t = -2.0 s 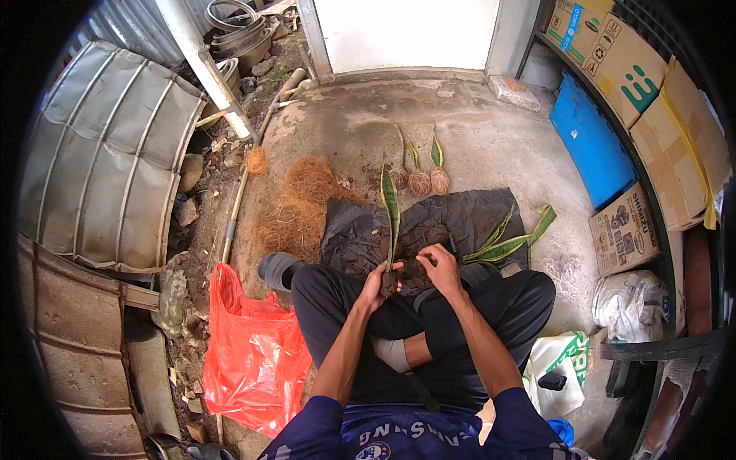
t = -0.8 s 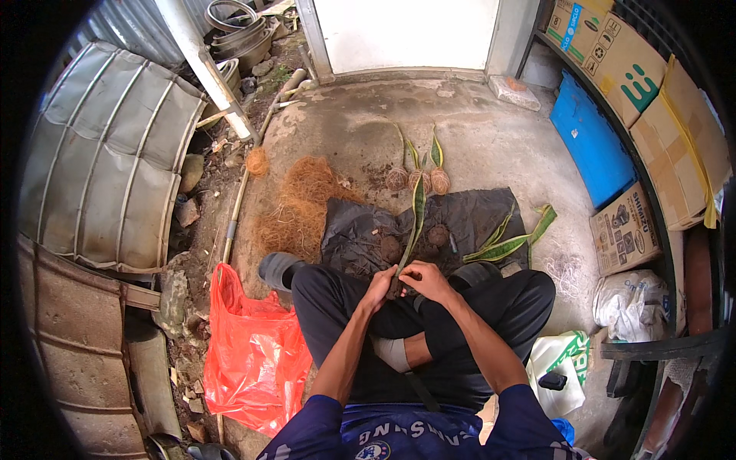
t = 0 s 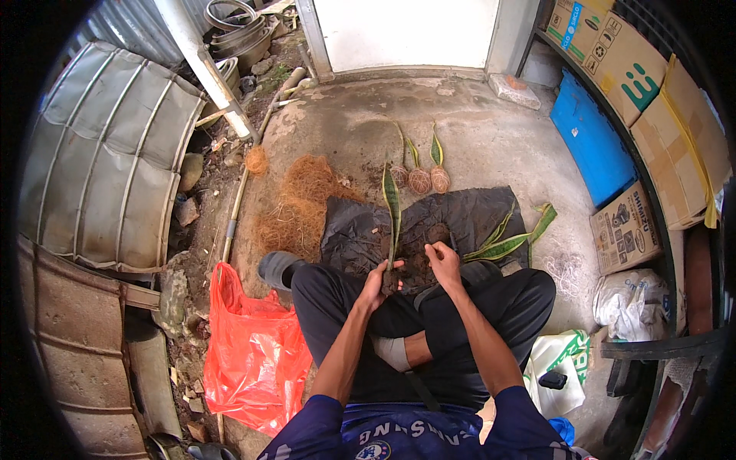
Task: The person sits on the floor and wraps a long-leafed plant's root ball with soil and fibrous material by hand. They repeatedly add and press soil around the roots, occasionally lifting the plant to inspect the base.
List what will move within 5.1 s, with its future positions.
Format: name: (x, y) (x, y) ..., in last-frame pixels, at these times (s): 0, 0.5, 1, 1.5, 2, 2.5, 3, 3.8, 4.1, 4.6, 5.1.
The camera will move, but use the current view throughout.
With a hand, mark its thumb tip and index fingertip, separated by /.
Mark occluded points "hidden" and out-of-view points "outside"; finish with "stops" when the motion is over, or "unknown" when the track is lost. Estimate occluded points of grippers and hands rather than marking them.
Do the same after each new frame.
right hand: (426, 248)/(426, 247) (414, 259)/(410, 255) (411, 269)/(411, 269) (409, 272)/(409, 272) (409, 271)/(409, 271) (407, 274)/(408, 276) (414, 272)/(415, 272) (410, 269)/(411, 267) (410, 271)/(411, 268) (420, 259)/(420, 256) (410, 265)/(407, 256)

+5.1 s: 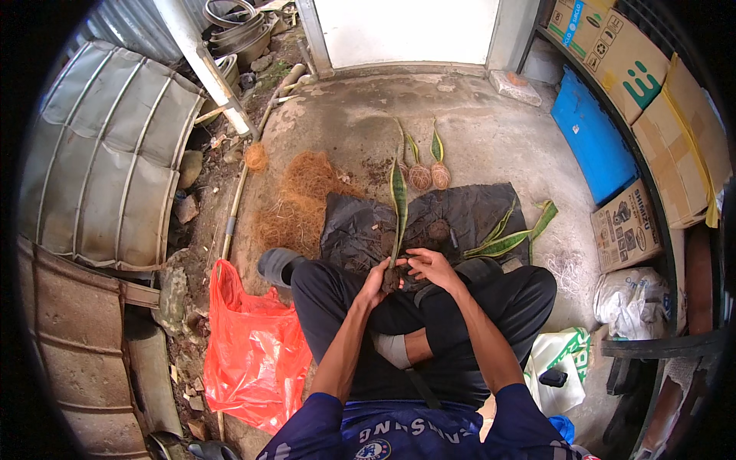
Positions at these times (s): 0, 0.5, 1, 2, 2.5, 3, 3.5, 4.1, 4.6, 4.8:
snake plant leaf with soil root ball: (400, 225) (396, 224) (387, 225) (381, 225) (376, 224) (377, 224) (377, 225) (370, 223) (361, 225) (363, 223)
clump of dark soil: (413, 260) (413, 257) (420, 252) (408, 267) (410, 264) (411, 263) (416, 258) (416, 255) (391, 274) (392, 274)
left hand: (388, 257)/(405, 260) (385, 256)/(402, 263) (380, 253)/(398, 259) (390, 257)/(395, 260) (387, 255)/(393, 253) (387, 255)/(392, 250) (371, 249)/(391, 257) stops
right hand: (411, 261)/(409, 252) (414, 260)/(410, 252) (421, 251)/(417, 246) (410, 268)/(402, 262) (412, 263)/(405, 258) (411, 263)/(405, 258) (418, 253)/(413, 251) (423, 250)/(415, 247) (387, 276)/(386, 262) (387, 278)/(387, 265)

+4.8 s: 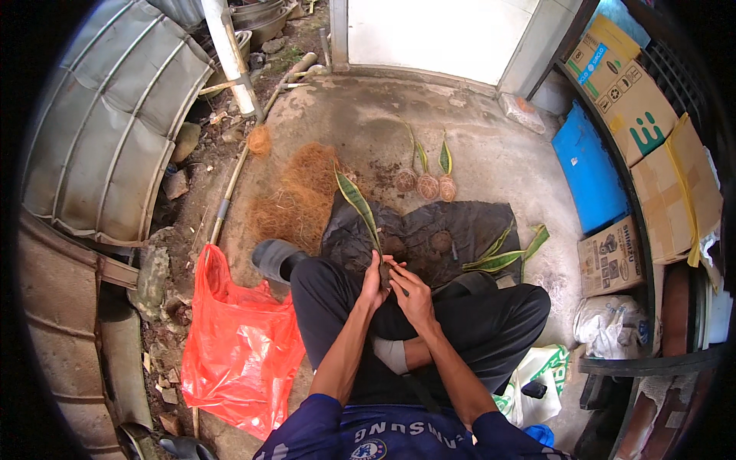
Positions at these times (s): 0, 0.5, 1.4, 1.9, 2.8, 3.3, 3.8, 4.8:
snake plant leaf with soil root ball: (371, 225) (378, 225) (359, 228) (361, 227) (360, 224) (359, 226) (352, 227) (359, 228)
left hand: (373, 251)/(393, 258) (373, 252)/(393, 262) (368, 258)/(380, 268) (370, 256)/(380, 266) (375, 256)/(380, 267) (374, 256)/(374, 268) (371, 254)/(373, 266) (373, 254)/(379, 264)
right hand: (392, 283)/(393, 270) (393, 286)/(395, 273) (383, 287)/(386, 274) (387, 284)/(395, 267) (377, 283)/(397, 260) (378, 286)/(397, 260) (385, 287)/(399, 267) (417, 282)/(423, 271)

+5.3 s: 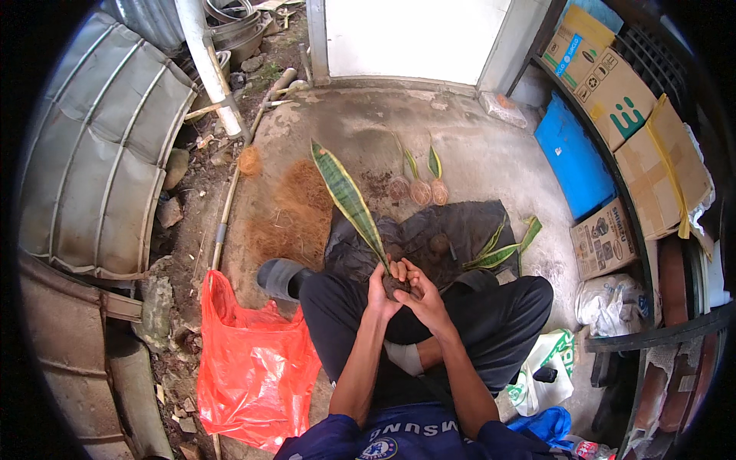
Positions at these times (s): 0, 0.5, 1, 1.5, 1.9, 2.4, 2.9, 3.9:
snake plant leaf with soil root ball: (365, 224) (345, 226) (330, 223) (328, 219) (348, 202) (473, 229) (487, 219) (554, 251)
left hand: (380, 257)/(392, 275) (369, 257)/(376, 284) (358, 259)/(363, 290) (342, 253)/(369, 267) (350, 263)/(382, 241) (355, 297)/(343, 248) (338, 329)/(317, 297) (409, 389)/(394, 348)
right hand: (395, 293)/(404, 261) (384, 301)/(391, 265) (379, 300)/(379, 272) (384, 292)/(398, 258) (375, 275)/(399, 233) (387, 277)/(380, 288) (377, 308)/(376, 325) (411, 337)/(398, 323)

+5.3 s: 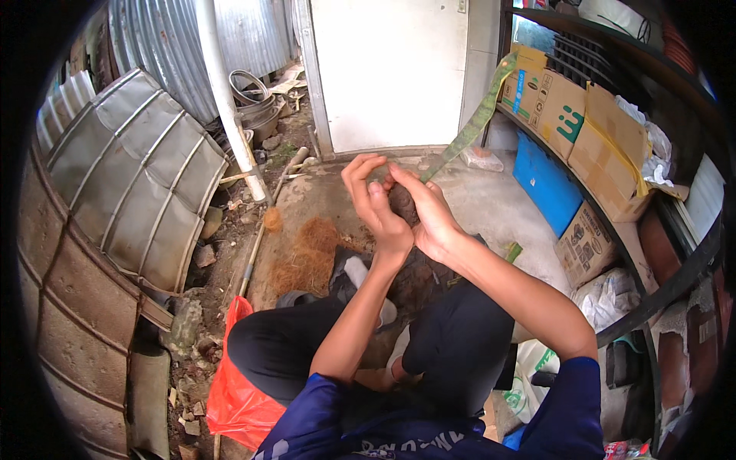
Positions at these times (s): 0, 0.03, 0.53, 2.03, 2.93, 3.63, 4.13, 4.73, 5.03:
snake plant leaf with soil root ball: (455, 147) (456, 146) (458, 141) (432, 190) (381, 187) (405, 181) (409, 186) (387, 200) (372, 174)
left hand: (363, 184)/(376, 159) (369, 180)/(382, 157) (387, 167)/(393, 150) (394, 209)/(393, 210) (350, 215)/(362, 222) (368, 211)/(371, 218) (398, 218)/(407, 223) (384, 232)/(396, 236) (386, 205)/(398, 207)
right hand: (393, 169)/(390, 186) (395, 167)/(392, 185) (401, 165)/(398, 178) (409, 208)/(403, 216) (355, 210)/(357, 220) (374, 207)/(374, 219) (388, 216)/(399, 213) (427, 253)/(437, 253) (435, 254)/(437, 250)

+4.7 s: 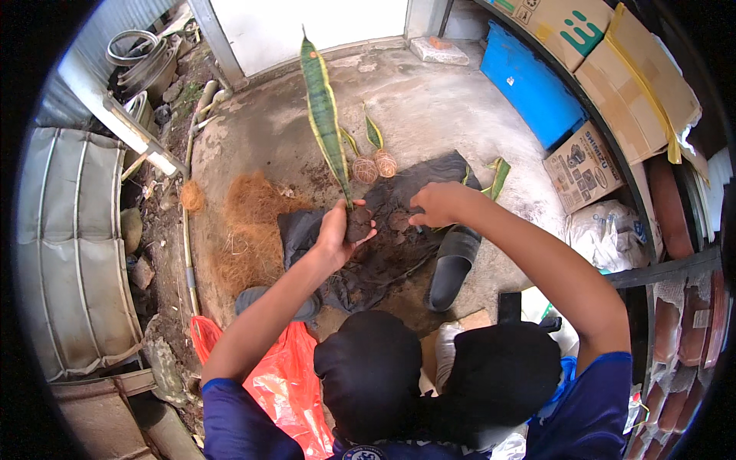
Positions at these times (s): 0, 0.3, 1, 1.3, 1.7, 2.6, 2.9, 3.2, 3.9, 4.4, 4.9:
snake plant leaf with soil root ball: (335, 149) (304, 129) (241, 148) (253, 138) (268, 124) (281, 119) (280, 123) (314, 100) (323, 80) (296, 96) (304, 87)
small lump of dark soil: hidden hidden hidden hidden hidden (397, 115) (385, 161) (379, 171) (393, 153) (387, 153) (379, 165)
left hand: (341, 200)/(361, 202) (340, 176)/(361, 176) (296, 193)/(323, 193) (305, 186)/(330, 187) (317, 175)/(345, 173) (332, 174)/(364, 175) (327, 171)/(358, 167) (335, 169)/(361, 168) (344, 157)/(374, 158) (345, 158)/(386, 170) (348, 157)/(386, 162)
right hand: (410, 221)/(422, 212) (417, 209)/(417, 200) (403, 241)/(397, 238) (398, 241)/(391, 232) (404, 241)/(394, 232) (395, 110)/(387, 117) (388, 162)/(371, 148) (382, 176)/(377, 162) (391, 152)/(391, 138) (390, 158)/(382, 144) (382, 167)/(364, 161)

